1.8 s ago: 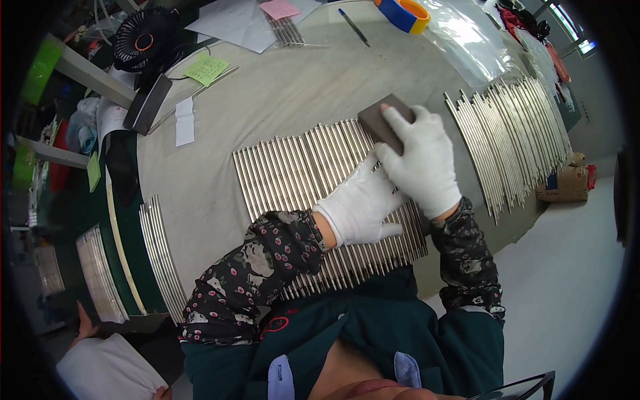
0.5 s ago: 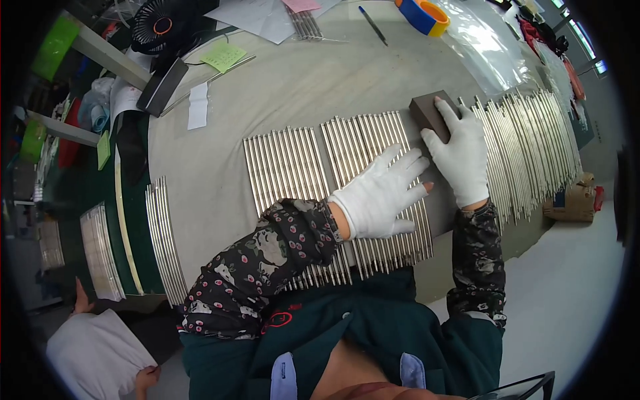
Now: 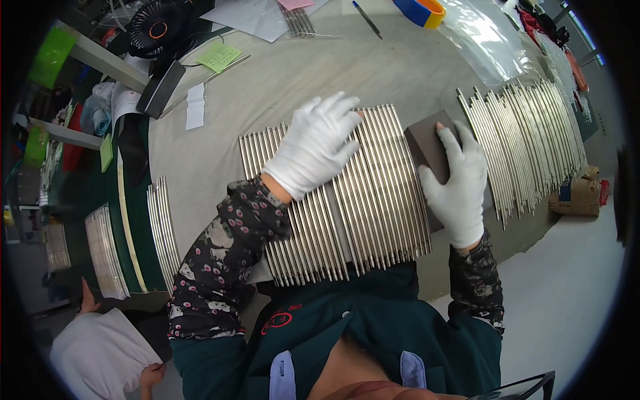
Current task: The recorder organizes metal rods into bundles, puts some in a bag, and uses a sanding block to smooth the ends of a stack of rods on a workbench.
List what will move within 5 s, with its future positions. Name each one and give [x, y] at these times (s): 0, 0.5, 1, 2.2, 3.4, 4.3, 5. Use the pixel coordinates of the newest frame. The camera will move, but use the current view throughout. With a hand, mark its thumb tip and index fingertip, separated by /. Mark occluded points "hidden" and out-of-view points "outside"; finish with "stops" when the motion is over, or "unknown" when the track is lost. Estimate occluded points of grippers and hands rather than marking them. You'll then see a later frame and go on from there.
dark brown sanding block: [435, 146] [417, 236] [417, 234] [469, 240] [421, 144] [452, 127] [449, 115]
single shiny metal rod: hidden hidden hidden [426, 184] [402, 114] [426, 186] [426, 183]
left hand: [357, 149]/[361, 122] [346, 113]/[344, 106] [346, 107]/[338, 106] [404, 104]/[404, 109] [401, 110]/[399, 115] stops
right hand: [428, 168]/[445, 129] [402, 274]/[428, 220] [401, 265]/[428, 221] [446, 251]/[486, 227] [424, 156]/[436, 120] [435, 149]/[446, 116] [436, 136]/[456, 109]

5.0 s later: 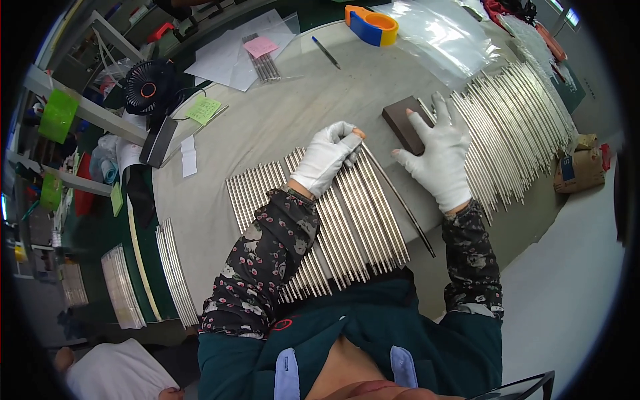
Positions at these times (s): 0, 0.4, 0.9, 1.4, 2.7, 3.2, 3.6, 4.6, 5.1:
dark brown sanding block: [408, 126] [411, 126] [409, 123] [387, 140] [415, 129] stops
flat row of shiny metal rods: [321, 220] [321, 220] [321, 220] [321, 220] [321, 220] [310, 218] stops
single shiny metal rod: [399, 195] [398, 183] [398, 191] [397, 195] [396, 171] [380, 193] hidden hidden hidden
left hand: [360, 133]/[362, 136] [368, 134]/[367, 133] [386, 155]/[386, 158] [384, 153]/[384, 157] [389, 144]/[384, 152] [368, 247]/[374, 199] [363, 301]/[364, 237] [357, 268]/[351, 222] [351, 204]/[343, 185]
right hand: [402, 149]/[415, 118] [393, 195]/[406, 199] [408, 147]/[423, 123] [386, 162]/[393, 120] [410, 212]/[410, 179] [392, 232]/[394, 192] [374, 298]/[369, 234] [382, 276]/[373, 249] [372, 289]/[374, 257]

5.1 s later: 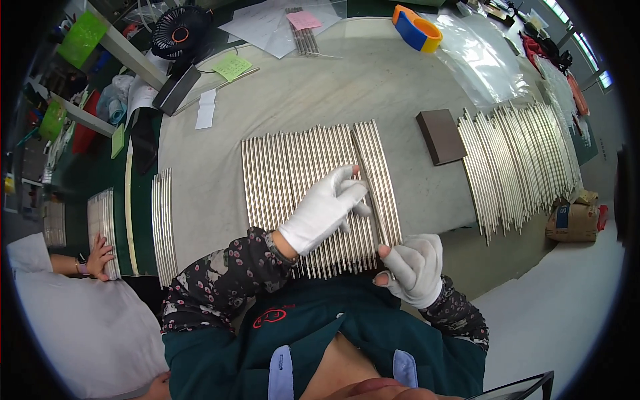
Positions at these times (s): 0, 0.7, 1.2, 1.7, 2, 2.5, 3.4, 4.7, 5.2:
dark brown sanding block: [441, 137] [437, 131] [467, 201] [441, 219] [442, 212] [461, 204] [451, 210] [456, 203] [476, 176]
single shiny metal rod: [364, 195] [360, 159] [391, 156] [388, 155] [387, 156] [386, 158] [387, 156] stops
left hand: [366, 192]/[359, 173] [392, 173]/[391, 165] [405, 183]/[408, 181] [403, 186]/[408, 185] [400, 186]/[407, 186] [403, 187]/[410, 186] [404, 188]/[407, 188] [408, 186]/[407, 184] [411, 185]/[408, 181]
right hand: [368, 281]/[379, 249] [431, 150]/[452, 115] [457, 220]/[476, 188] [441, 235]/[456, 199] [434, 237]/[446, 202] [439, 232]/[453, 197] [440, 238]/[451, 203] [441, 235]/[451, 202] [460, 197]/[481, 164]

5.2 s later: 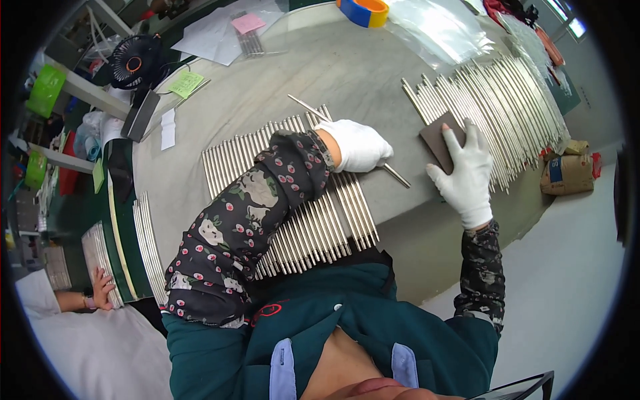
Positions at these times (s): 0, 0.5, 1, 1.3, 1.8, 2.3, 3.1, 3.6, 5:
single shiny metal rod: [352, 138] [401, 115] [363, 169] hidden hidden hidden hidden hidden hidden
single shiny metal rod: hidden hidden hidden hidden hidden hidden hidden [317, 185] [398, 175]
left hand: [377, 162]/[375, 159] [405, 116]/[400, 111] [352, 274]/[360, 215] [361, 267]/[368, 213] [368, 273]/[380, 219] [339, 260]/[346, 201] [281, 134]/[285, 114] [286, 122]/[290, 117] [372, 109]/[374, 116]
right hand: [433, 166]/[448, 127] [408, 191]/[407, 161] [383, 210]/[378, 179] [387, 213]/[383, 184] [387, 214]/[393, 177] [364, 237]/[365, 185] [346, 258]/[339, 239] [344, 251]/[339, 242] [419, 245]/[418, 218]

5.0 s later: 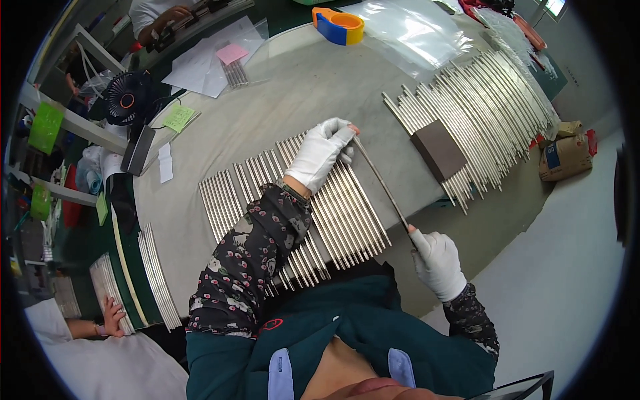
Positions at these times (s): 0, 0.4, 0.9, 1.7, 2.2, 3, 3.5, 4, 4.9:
dark brown sanding block: [439, 150] [435, 148] [379, 162] [378, 160] [394, 143] [416, 132] [417, 146] stops
single shiny metal rod: [386, 188] [386, 191] [356, 143] [356, 145] [385, 185] [391, 189] [375, 173] hidden hidden
left hand: [353, 127]/[356, 133] [351, 129]/[355, 134] [352, 128]/[354, 134] [352, 129]/[355, 135] [351, 129]/[353, 136] [356, 128]/[356, 136] [341, 168]/[328, 132] [337, 291]/[328, 232] [276, 276]/[253, 221]
right hand: [416, 253]/[410, 227] [425, 160]/[440, 122] [380, 174]/[388, 137] [376, 181]/[380, 143] [377, 166]/[382, 129] [404, 148]/[414, 114] [366, 228]/[377, 177] [345, 265]/[335, 203] [348, 258]/[343, 196]

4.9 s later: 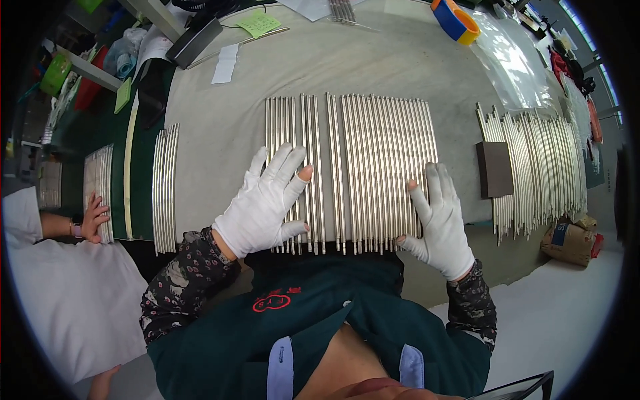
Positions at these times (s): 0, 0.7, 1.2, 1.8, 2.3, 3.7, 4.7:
dark brown sanding block: [494, 170] [494, 170] [494, 170] [494, 170] [494, 170] [490, 163] [464, 258]
flat row of shiny metal rods: [352, 174] [365, 174] [362, 175] [360, 175] [353, 173] [376, 169] [377, 166]
left hand: [310, 231]/[314, 164] [359, 264]/[375, 215] [352, 271]/[373, 216] [343, 267]/[363, 214] [363, 262]/[392, 210] [436, 200]/[454, 177] [437, 193]/[451, 174]
right hand: [393, 241]/[414, 180] [370, 262]/[395, 199] [371, 263]/[387, 200] [364, 262]/[379, 199] [409, 220]/[426, 169] [475, 172]/[499, 151] [437, 268]/[466, 246]

